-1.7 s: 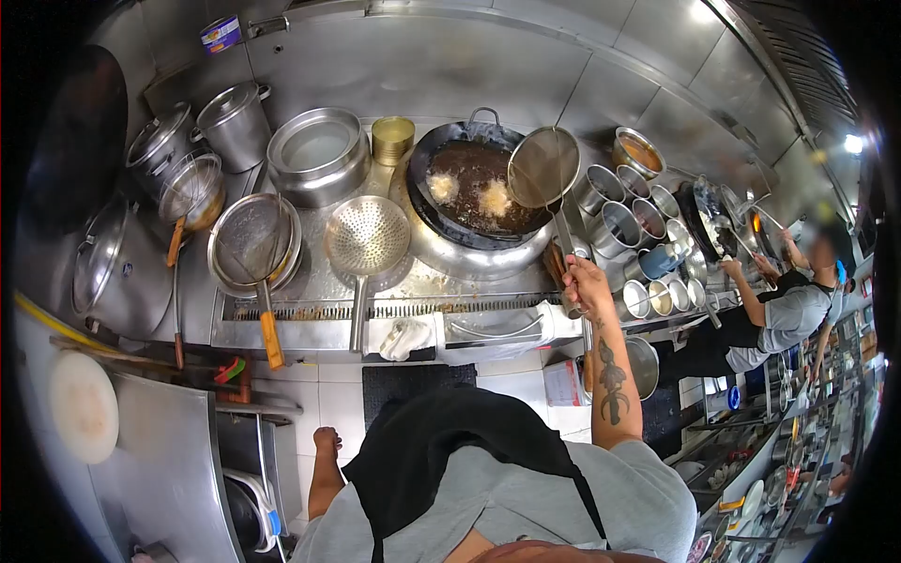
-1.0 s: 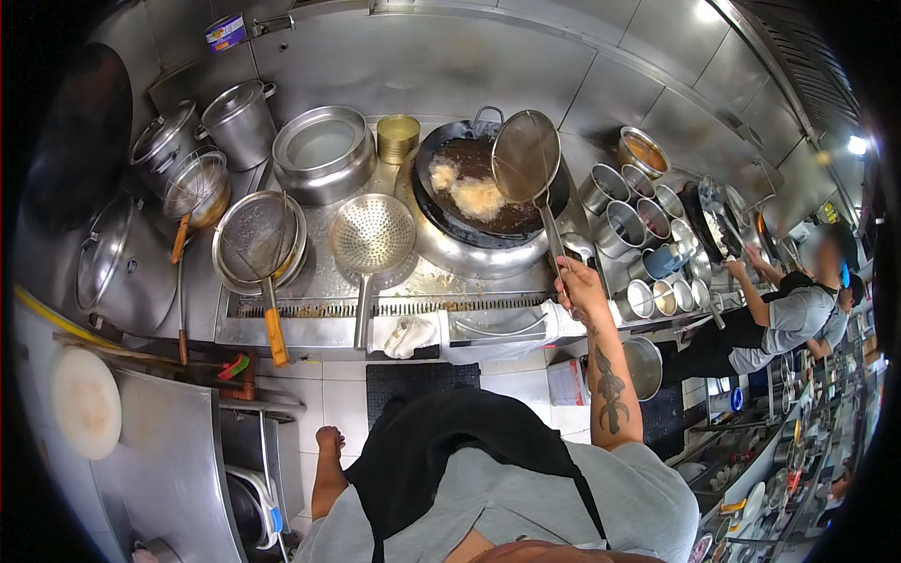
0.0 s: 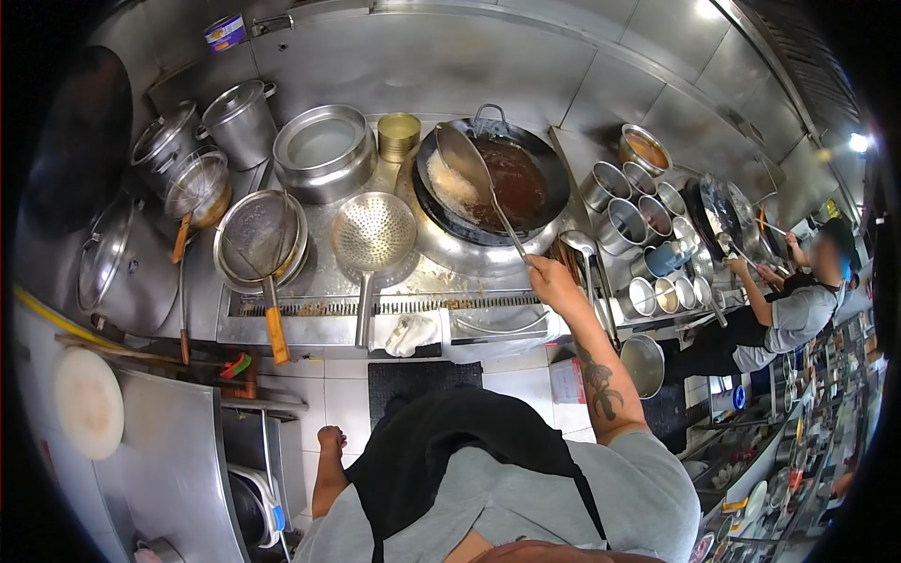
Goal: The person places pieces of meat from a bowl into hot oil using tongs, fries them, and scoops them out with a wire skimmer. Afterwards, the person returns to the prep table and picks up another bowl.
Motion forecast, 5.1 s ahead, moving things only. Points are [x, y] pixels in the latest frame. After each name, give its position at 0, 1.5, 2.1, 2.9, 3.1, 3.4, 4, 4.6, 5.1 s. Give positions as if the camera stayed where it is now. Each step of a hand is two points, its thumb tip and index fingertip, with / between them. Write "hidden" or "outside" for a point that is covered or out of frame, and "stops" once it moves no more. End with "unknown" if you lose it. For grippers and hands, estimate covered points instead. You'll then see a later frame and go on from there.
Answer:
wire mesh skimmer with metal handle: [465, 163] [547, 171] [500, 163] [557, 146] [558, 163] [532, 173] [483, 161] [505, 136] [559, 162]
bunch of fried meat pieces: [452, 184] [477, 168] [471, 157] [472, 169] [472, 169] [472, 169] [455, 168] [469, 189] [469, 189]
left hand: [339, 430]/[338, 426] [338, 434]/[339, 433] [341, 441]/[343, 443] [341, 431]/[343, 431] [342, 432]/[344, 433] [342, 441]/[340, 441] [342, 444]/[338, 445] [337, 428]/[336, 428] [339, 440]/[339, 439]
right hand: [532, 270]/[526, 262] [567, 252]/[560, 248] [542, 228]/[537, 228] [580, 238]/[575, 232] [579, 245]/[574, 240] [556, 241]/[550, 240] [537, 227]/[531, 227] [552, 234]/[545, 232] [588, 258]/[582, 254]

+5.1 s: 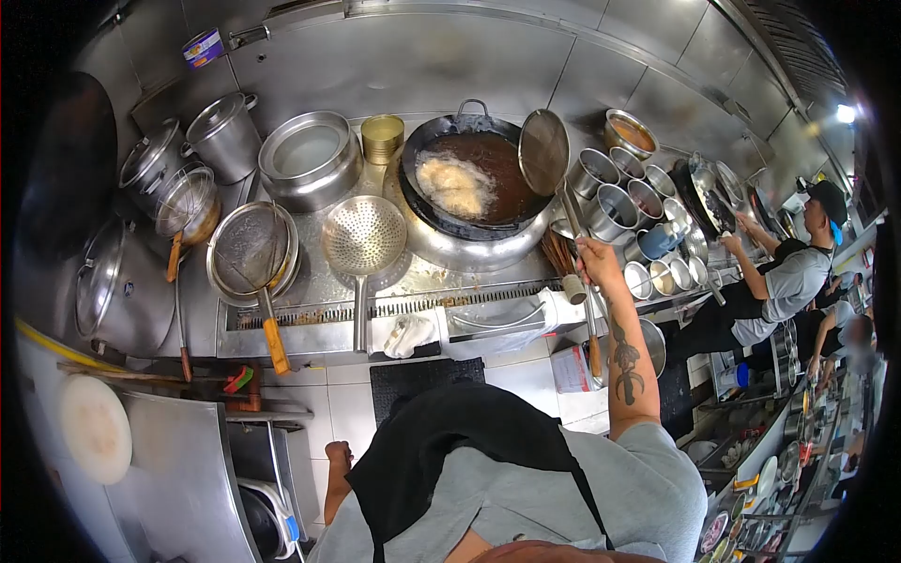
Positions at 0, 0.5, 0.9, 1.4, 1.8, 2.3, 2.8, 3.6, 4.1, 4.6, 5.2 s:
wire mesh skimmer with metal handle: [543, 152] [501, 179] [497, 165] [495, 150] [507, 135] [549, 157] [574, 172] [587, 172] [558, 139] [492, 143] [483, 141]
left hand: [346, 446]/[346, 445] [345, 436]/[345, 436] [344, 452]/[344, 454] [349, 455]/[345, 455] [344, 452]/[341, 450] [376, 408]/[377, 417] [532, 365]/[528, 355] [567, 338]/[568, 321] [468, 392]/[461, 386] [351, 453]/[350, 458] [342, 438]/[342, 443]
right hand: [580, 246]/[574, 243] [554, 255]/[546, 255] [563, 253]/[551, 251] [539, 249]/[533, 245] [549, 244]/[542, 239] [588, 262]/[578, 256] [597, 274]/[586, 269] [604, 275]/[592, 269] [586, 247]/[577, 241] [534, 232]/[527, 229] [528, 232]/[521, 231]

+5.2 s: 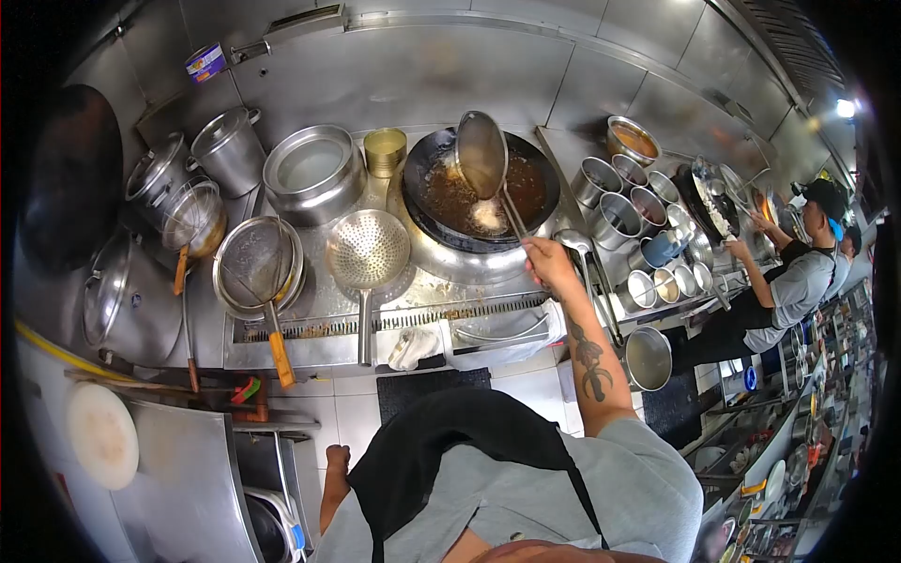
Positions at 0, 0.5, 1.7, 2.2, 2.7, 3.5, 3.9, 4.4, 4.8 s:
wire mesh skimmer with metal handle: [481, 155] [530, 149] [540, 174] [501, 176] [464, 156] [547, 155] [519, 192] [503, 184] [492, 171]
bunch of fried meat pieces: [473, 201] [473, 201] [473, 201] [473, 201] [447, 185] [455, 202] [455, 202] [451, 207] [439, 201]
left hand: [348, 448]/[348, 453] [349, 455]/[347, 462] [358, 458]/[358, 462] [356, 452]/[354, 454] [357, 473]/[352, 475] [361, 460]/[359, 461] stops
right hand: [528, 245]/[521, 244] [558, 224]/[553, 225] [580, 252]/[573, 252] [538, 227]/[532, 228] [522, 223]/[517, 225] [587, 246]/[581, 243] [566, 265]/[558, 264] [561, 261]/[553, 264] [540, 259]/[532, 260]

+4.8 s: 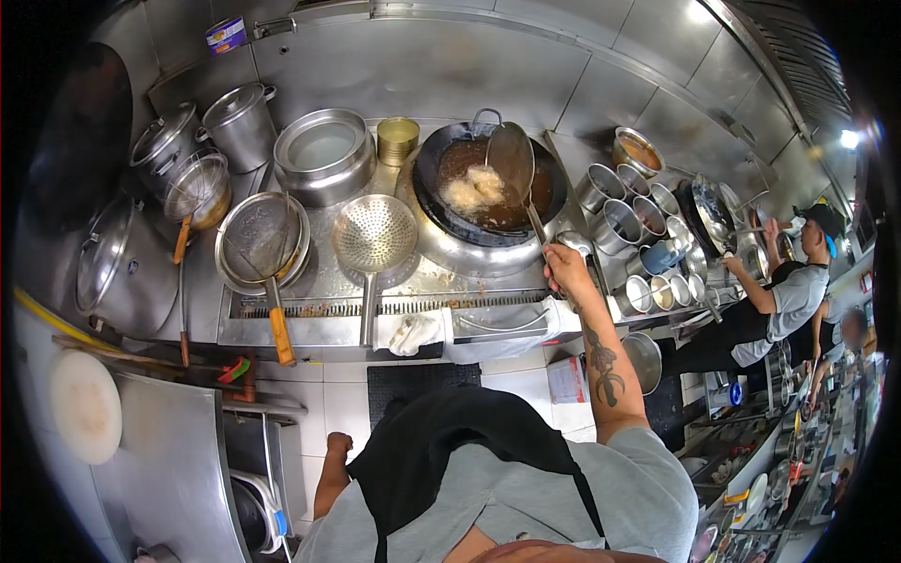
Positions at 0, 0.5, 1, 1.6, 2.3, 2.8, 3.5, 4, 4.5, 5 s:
wire mesh skimmer with metal handle: [510, 165] [494, 147] [531, 151] [524, 163] [480, 140] [560, 143] [518, 186] [514, 170] [540, 168] [592, 173]
left hand: [351, 449]/[346, 446] [348, 450]/[345, 447] [354, 446]/[354, 447] [353, 445]/[353, 448] [352, 441]/[354, 445] [354, 435]/[356, 440] [355, 439]/[358, 443] [354, 438]/[357, 442] [387, 418]/[381, 420] [534, 380]/[527, 363]
right hand: [549, 253]/[541, 254] [551, 254]/[541, 252] [571, 253]/[563, 249] [552, 227]/[547, 231] [545, 217]/[538, 215] [607, 236]/[600, 232] [573, 257]/[565, 258] [571, 260]/[563, 257] [580, 273]/[572, 267] [609, 280]/[601, 274]

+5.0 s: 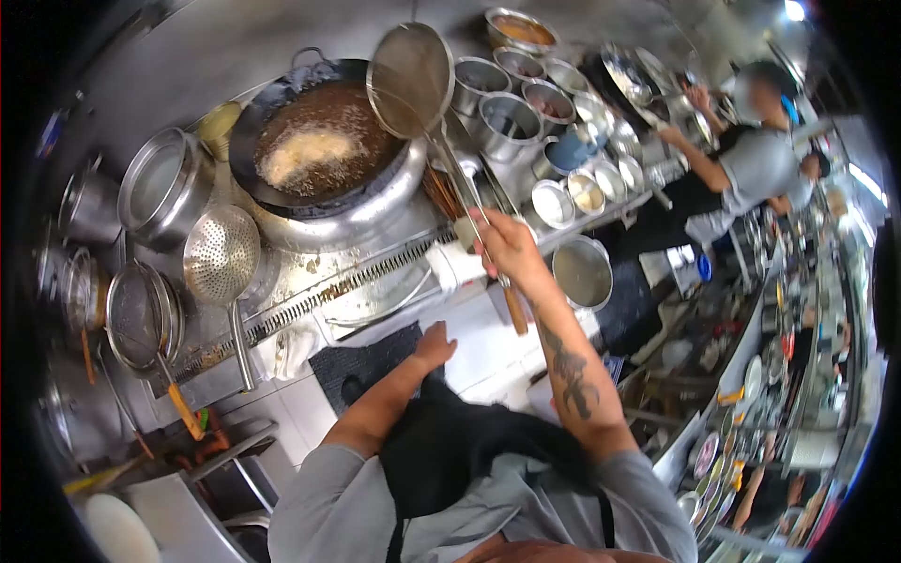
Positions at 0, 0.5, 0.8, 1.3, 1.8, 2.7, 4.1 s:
wire mesh skimmer with metal handle: [411, 80] [396, 83] [369, 102] [313, 131] [272, 111] [316, 121] [295, 152]
bunch of fried meat pieces: [306, 153] [306, 153] [306, 153] [306, 153] [274, 142] [234, 175] [252, 158]
left hand: [454, 341]/[441, 322] [484, 309]/[468, 278] [476, 321]/[465, 301] [313, 435]/[310, 437] [314, 463]/[318, 471] stops
right hand: [482, 226]/[471, 217] [476, 211]/[466, 204] [448, 205]/[440, 202] [392, 190]/[383, 194] [356, 152]/[353, 156] [421, 179]/[416, 182] [378, 199]/[375, 204]

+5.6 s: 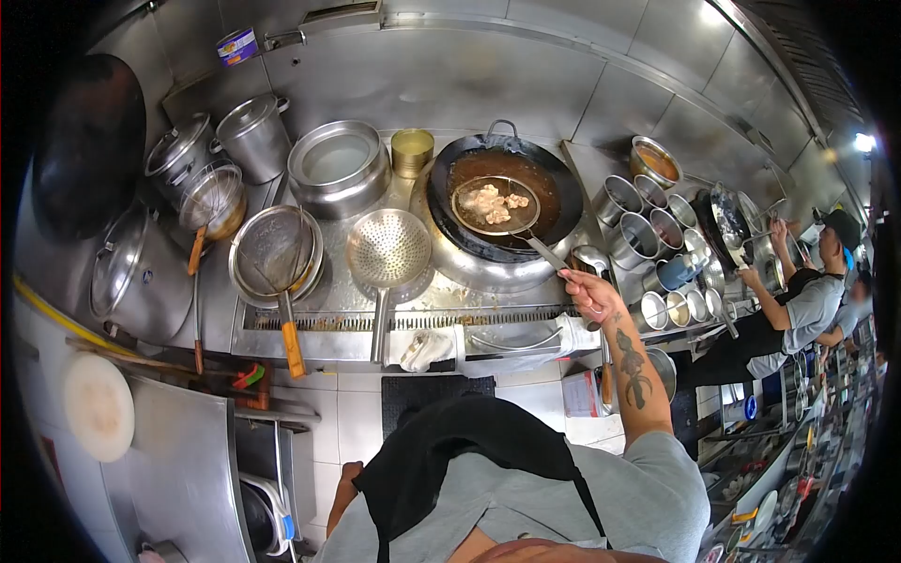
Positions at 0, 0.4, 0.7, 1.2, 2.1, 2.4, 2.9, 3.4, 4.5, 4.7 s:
wire mesh skimmer with metal handle: [496, 205] [486, 188] [492, 181] [519, 156] [454, 190] [401, 224] [380, 220] [281, 235] [290, 252] [289, 253]
bunch of fried meat pieces: [493, 204] [485, 187] [490, 178] [516, 145] [456, 187] [398, 238] [395, 253] stops
left hand: [365, 465]/[363, 470] [366, 467]/[363, 472] [366, 470]/[363, 474] [364, 466]/[362, 471] [360, 395]/[368, 392] [371, 360]/[379, 361] [372, 361]/[380, 361] [366, 392]/[376, 392] [313, 375]/[334, 371] [320, 388]/[345, 380]
right hand: [575, 274]/[564, 274] [542, 247]/[538, 248] [534, 239]/[529, 240] [556, 254]/[547, 251] [545, 292]/[532, 285] [488, 312]/[480, 307] [469, 316]/[466, 307] [358, 308]/[352, 310] [622, 340]/[628, 335] [621, 340]/[626, 337]

